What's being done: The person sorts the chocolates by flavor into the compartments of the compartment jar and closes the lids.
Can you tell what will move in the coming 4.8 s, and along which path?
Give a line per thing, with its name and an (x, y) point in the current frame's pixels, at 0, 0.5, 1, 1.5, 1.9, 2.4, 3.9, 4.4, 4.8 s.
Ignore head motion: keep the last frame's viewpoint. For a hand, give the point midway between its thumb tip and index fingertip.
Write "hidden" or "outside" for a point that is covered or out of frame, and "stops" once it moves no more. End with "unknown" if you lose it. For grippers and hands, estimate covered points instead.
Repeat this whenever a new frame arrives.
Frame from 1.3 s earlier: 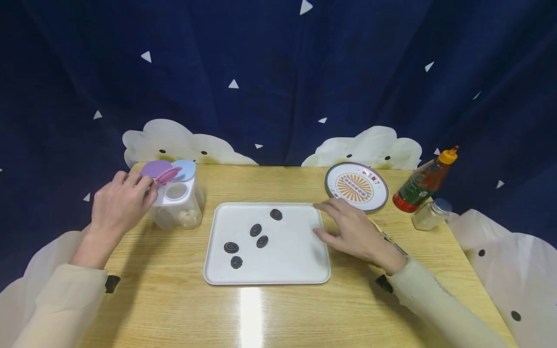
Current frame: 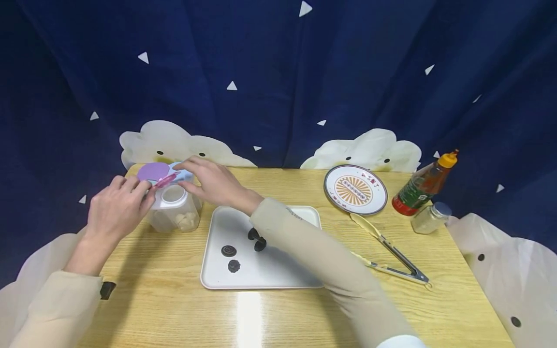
left hand: (152, 188) (161, 194) (168, 202) (168, 205) (168, 203) (174, 198) (152, 196) (157, 201) (161, 197)
right hand: (179, 176) (182, 186) (184, 195) (183, 195) (184, 196) (179, 178) (181, 191) (178, 194) (175, 195)

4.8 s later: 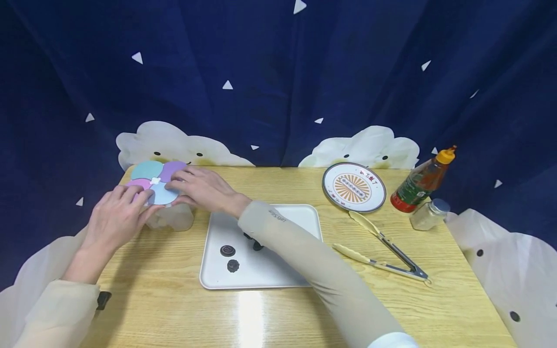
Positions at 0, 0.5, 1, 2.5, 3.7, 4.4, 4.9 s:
left hand: (158, 199) (156, 199) (151, 191) (142, 183) stops
right hand: (172, 196) (173, 197) (170, 187) (264, 195) (387, 252) (387, 254) (388, 249)

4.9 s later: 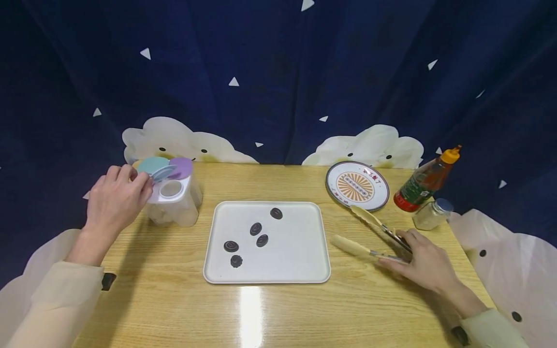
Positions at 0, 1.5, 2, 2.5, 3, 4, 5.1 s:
yellow-tipped metal tongs: (382, 243) (312, 226) (305, 224) (292, 216) (254, 193) (212, 188) (275, 208)
oval dark chocolate: (276, 214) (276, 214) (274, 213) (256, 207) (213, 185) (172, 186) hidden
right hand: (390, 248) (326, 230) (319, 228) (306, 219) (271, 197) (229, 190) (290, 211)

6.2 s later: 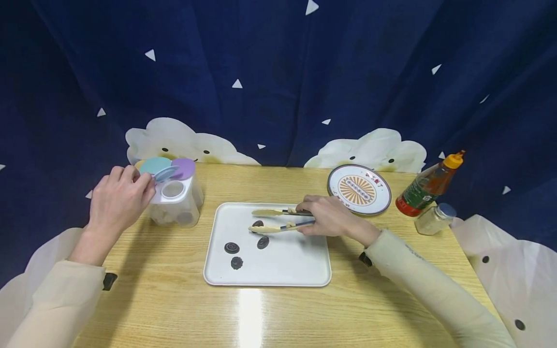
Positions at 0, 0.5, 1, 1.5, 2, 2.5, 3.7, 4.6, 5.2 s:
yellow-tipped metal tongs: (287, 219) (288, 223) (281, 214) (242, 190) (217, 183) (212, 184) (271, 199) (296, 243) (297, 244)
oval dark chocolate: (257, 227) (257, 226) (247, 214) (203, 188) (179, 182) (173, 184) hidden hidden hidden
right hand: (300, 221) (302, 224) (295, 216) (259, 193) (233, 186) (228, 187) (286, 203) (311, 245) (311, 247)

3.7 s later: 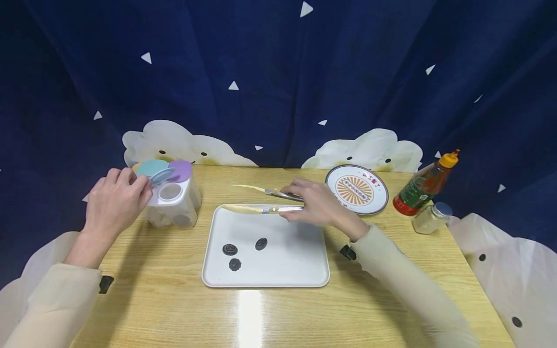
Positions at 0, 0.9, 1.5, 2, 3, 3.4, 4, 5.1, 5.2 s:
yellow-tipped metal tongs: (269, 200) (294, 244) (295, 245) (281, 236) (226, 194) (213, 189) (215, 192) (258, 241) (259, 242)
oval dark chocolate: (261, 244) (261, 244) (261, 245) (244, 236) (188, 191) (174, 187) hidden hidden hidden
right hand: (283, 204) (309, 246) (309, 247) (295, 238) (244, 197) (230, 193) (232, 195) (273, 241) (274, 242)

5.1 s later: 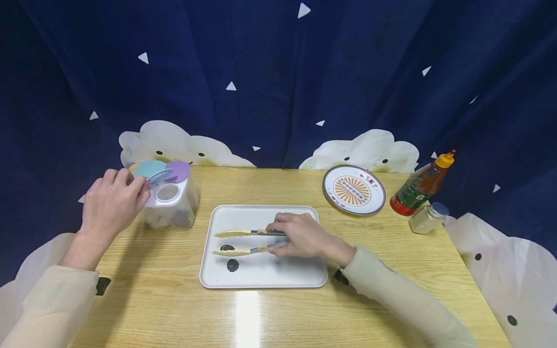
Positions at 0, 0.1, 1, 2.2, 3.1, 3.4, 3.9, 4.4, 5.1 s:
yellow-tipped metal tongs: (256, 242) (257, 243) (259, 245) (223, 188) (206, 188) (218, 192) (249, 219) (260, 253) (266, 258)
oval swirled dark chocolate: (227, 248) (227, 248) (228, 248) (186, 187) hidden hidden hidden hidden hidden
right hand: (271, 242) (272, 243) (273, 246) (241, 191) (223, 189) (236, 194) (266, 220) (276, 251) (281, 257)

